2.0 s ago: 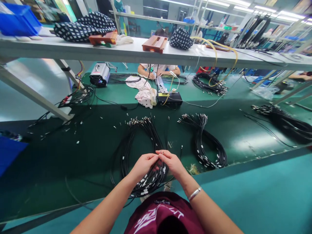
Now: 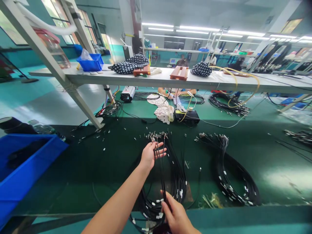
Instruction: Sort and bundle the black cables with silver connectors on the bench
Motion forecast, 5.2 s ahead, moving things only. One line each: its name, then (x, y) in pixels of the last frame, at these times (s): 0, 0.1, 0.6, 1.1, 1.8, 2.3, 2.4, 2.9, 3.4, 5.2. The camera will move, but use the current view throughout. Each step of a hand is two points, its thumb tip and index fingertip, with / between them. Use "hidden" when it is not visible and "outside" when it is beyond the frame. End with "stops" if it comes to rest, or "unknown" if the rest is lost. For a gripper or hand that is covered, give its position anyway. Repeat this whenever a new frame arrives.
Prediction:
small bunch of black cables with silver connectors: (163, 182) (162, 183) (174, 192) (181, 192) (179, 190) (136, 193) (144, 194) (122, 205) (121, 224) (168, 177)
left hand: (157, 142)/(157, 143) (158, 143)/(159, 143) (181, 156)/(180, 156) (185, 157)/(186, 159) (184, 158)/(185, 164) (133, 151)/(134, 148) (141, 154)/(142, 152) (116, 161)/(119, 158) (118, 172)/(121, 169) (162, 138)/(161, 141)
right hand: (163, 204)/(160, 191) (161, 207)/(158, 195) (187, 150)/(182, 145) (184, 154)/(182, 153) (187, 151)/(183, 149) (186, 163)/(185, 165) (180, 158)/(179, 159) (189, 196)/(190, 206) (174, 202)/(178, 209) (190, 183)/(182, 180)

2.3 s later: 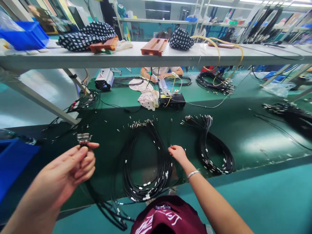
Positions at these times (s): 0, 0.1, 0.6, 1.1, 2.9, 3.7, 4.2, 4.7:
small bunch of black cables with silver connectors: (97, 198) (107, 196) (86, 210) (80, 233) (140, 171) (173, 195) (167, 200) (168, 193)
left hand: (91, 153)/(94, 148) (103, 154)/(106, 150) (74, 166)/(78, 161) (75, 179)/(79, 175) (130, 131)/(131, 134) (169, 145)/(168, 150) (174, 146)/(170, 144) (171, 142)/(170, 146)
right hand: (170, 149)/(169, 150) (164, 145)/(164, 146) (173, 178)/(174, 186) (159, 185)/(163, 191) (166, 171)/(161, 168) (182, 121)/(171, 116) (179, 134)/(171, 129) (164, 134)/(158, 128)

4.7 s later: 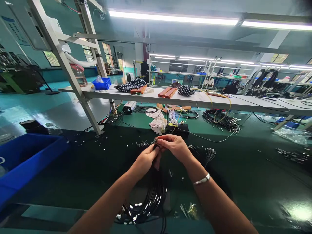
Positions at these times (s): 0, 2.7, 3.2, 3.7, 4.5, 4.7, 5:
small bunch of black cables with silver connectors: (154, 182) hidden (171, 200) (160, 218) (159, 168) (156, 154) (124, 143)
left hand: (162, 148)/(162, 153) (119, 170)/(126, 174) (146, 159)/(148, 165) (151, 167)/(150, 169) (132, 150)/(135, 152) (136, 125)/(146, 128) (110, 106)/(116, 106)

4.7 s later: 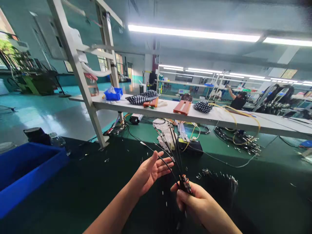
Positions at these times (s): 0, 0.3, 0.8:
small bunch of black cables with silver connectors: (184, 201) (146, 188) (109, 199)
left hand: (156, 152)/(165, 153) (130, 132)/(137, 131) (98, 152)/(113, 146)
right hand: (177, 191)/(172, 191) (140, 194)/(136, 194) (111, 198)/(114, 196)

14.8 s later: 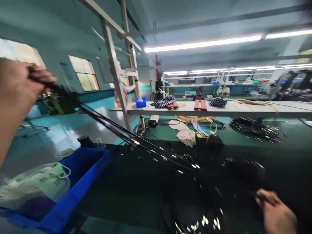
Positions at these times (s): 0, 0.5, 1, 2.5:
small bunch of black cables with silver connectors: hidden (204, 205) (227, 207) (234, 201)

